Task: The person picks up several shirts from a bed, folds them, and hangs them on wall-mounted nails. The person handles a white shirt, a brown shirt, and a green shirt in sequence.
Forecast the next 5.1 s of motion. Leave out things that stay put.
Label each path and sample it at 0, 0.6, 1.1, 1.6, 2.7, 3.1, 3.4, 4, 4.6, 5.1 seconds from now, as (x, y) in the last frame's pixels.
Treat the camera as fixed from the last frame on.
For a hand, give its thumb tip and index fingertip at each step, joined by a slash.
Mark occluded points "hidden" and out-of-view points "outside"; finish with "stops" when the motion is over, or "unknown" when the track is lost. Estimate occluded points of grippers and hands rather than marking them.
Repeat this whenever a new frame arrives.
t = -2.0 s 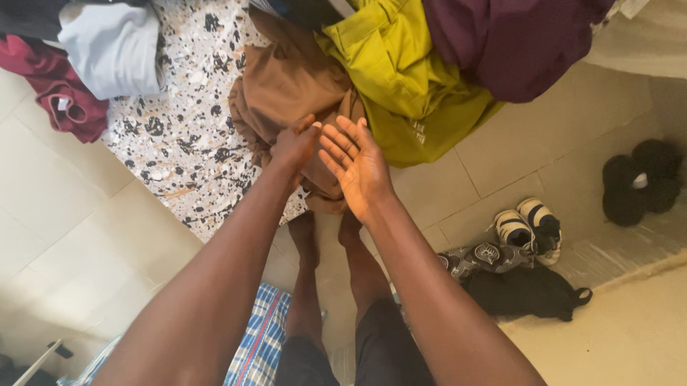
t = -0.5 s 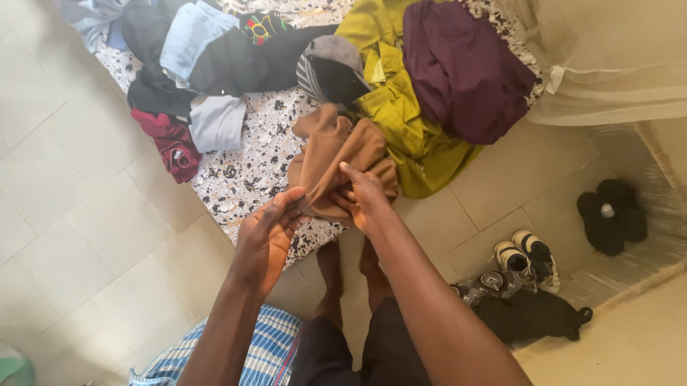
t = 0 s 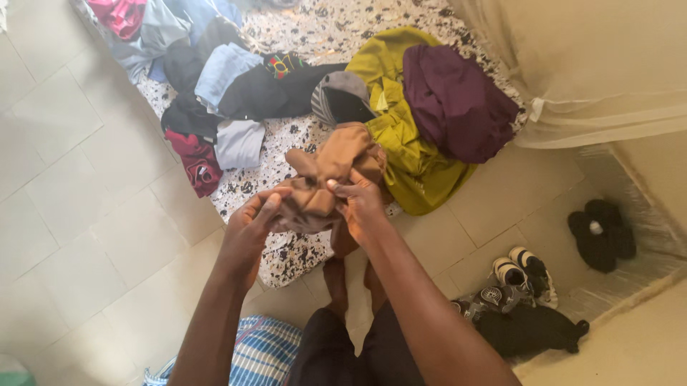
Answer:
brown shirt: (327, 180) (280, 210) (263, 295) (206, 322) outside outside outside outside outside hidden
left hand: (276, 197)/(291, 194) (229, 161)/(208, 120) (227, 207)/(245, 185) (223, 221)/(225, 201) outside/(9, 137) unknown
right hand: (331, 182)/(331, 165) (297, 247)/(274, 204) (287, 273)/(281, 218) (210, 264)/(201, 200) unknown

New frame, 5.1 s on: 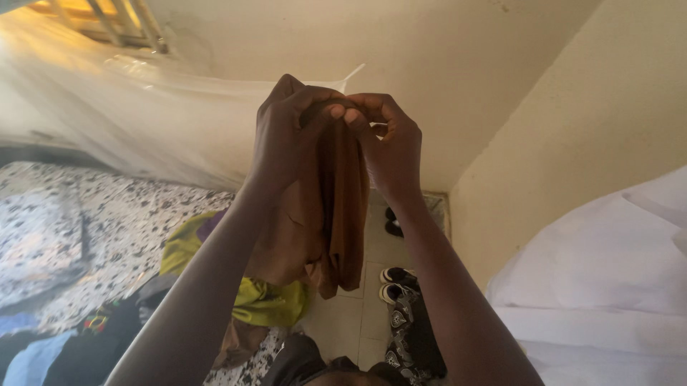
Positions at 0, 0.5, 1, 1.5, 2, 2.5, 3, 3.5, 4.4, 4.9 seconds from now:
brown shirt: (322, 204) (339, 171) (364, 158) (409, 149) (503, 106) (580, 60) (569, 70) (567, 39) outside outside
left hand: (340, 108)/(338, 96) (366, 78)/(366, 68) (403, 64)/(407, 53) (497, 28)/(505, 11) outside outside outside outside outside outside
right hand: (346, 108)/(350, 102) (370, 80)/(380, 66) (405, 62)/(415, 53) (502, 32)/(517, 26) outside outside outside outside outside outside

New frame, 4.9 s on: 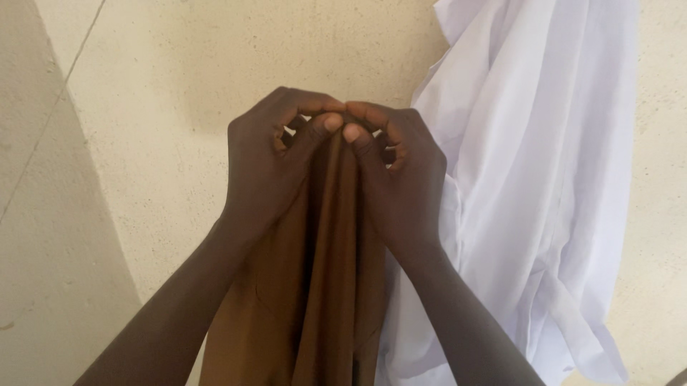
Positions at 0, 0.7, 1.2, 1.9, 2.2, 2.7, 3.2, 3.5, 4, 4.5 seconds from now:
brown shirt: (311, 279) (275, 211) (296, 171) (334, 121) (338, 124) (340, 136) (333, 167) (310, 165) stops
left hand: (336, 115)/(336, 107) (320, 32)/(320, 28) outside outside outside outside (349, 61)/(348, 54) (318, 71)/(311, 28) (306, 91)/(344, 64) (328, 111)/(435, 100)
right hand: (347, 124)/(351, 107) (328, 45)/(336, 25) outside outside outside (387, 5)/(397, 0) (377, 42)/outside (370, 63)/(366, 31) (369, 94)/(376, 67) (528, 162)/(522, 115)

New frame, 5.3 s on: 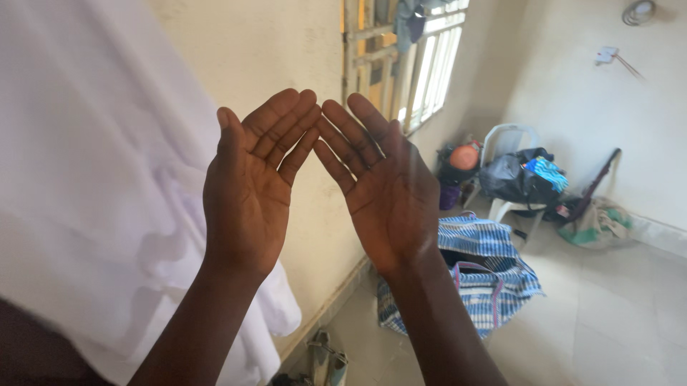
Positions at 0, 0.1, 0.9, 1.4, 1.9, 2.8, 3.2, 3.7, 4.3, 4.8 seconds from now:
left hand: (216, 111)/(293, 95) (280, 124)/(336, 108) (413, 173)/(447, 174) (450, 187)/(479, 197) (484, 231)/(511, 246) (646, 333)/(673, 358) outside outside outside outside
right hand: (407, 126)/(352, 99) (441, 139)/(391, 116) (525, 202)/(487, 183) (543, 238)/(514, 216) (568, 301)/(543, 275) outside outside outside outside outside

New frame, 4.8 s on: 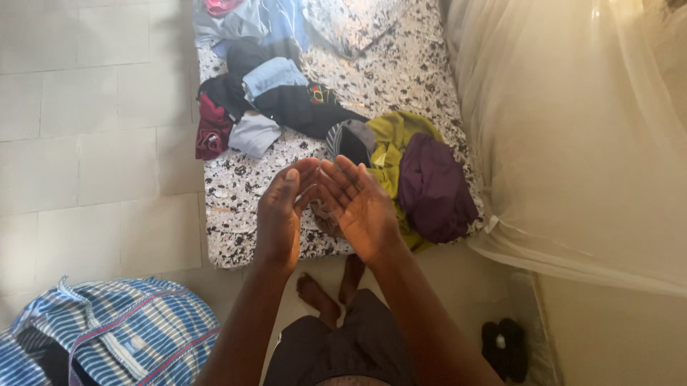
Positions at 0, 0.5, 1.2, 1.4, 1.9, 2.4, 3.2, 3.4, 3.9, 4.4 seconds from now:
brown garment with pocket: (325, 220) (325, 220) (325, 220) (325, 220) (325, 220) (339, 186) (338, 189) (341, 187) (333, 185) (328, 182)
left hand: (291, 172)/(310, 162) (342, 164)/(351, 162) (338, 167)/(343, 168) (341, 173)/(346, 173) (348, 194)/(350, 192) (346, 196)/(345, 194) (342, 197)/(339, 196) (342, 194)/(339, 192) (329, 199)/(330, 195) (312, 193)/(307, 192)
right hand: (366, 168)/(339, 160) (403, 154)/(381, 150) (396, 176)/(381, 175) (392, 181)/(378, 181) (380, 190)/(368, 189) (375, 197)/(365, 197) (372, 200)/(362, 200) (372, 201)/(362, 201) (353, 195)/(356, 201) (338, 194)/(337, 191)

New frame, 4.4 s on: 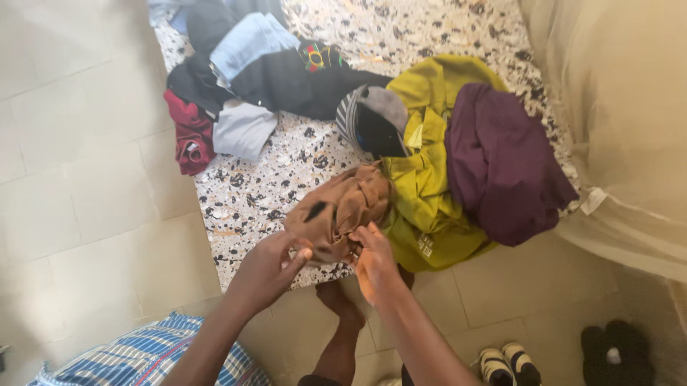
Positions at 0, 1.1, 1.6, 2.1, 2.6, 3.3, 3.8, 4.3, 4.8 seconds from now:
brown garment with pocket: (339, 212) (298, 261) (249, 317) (339, 287) (357, 291) hidden hidden hidden hidden

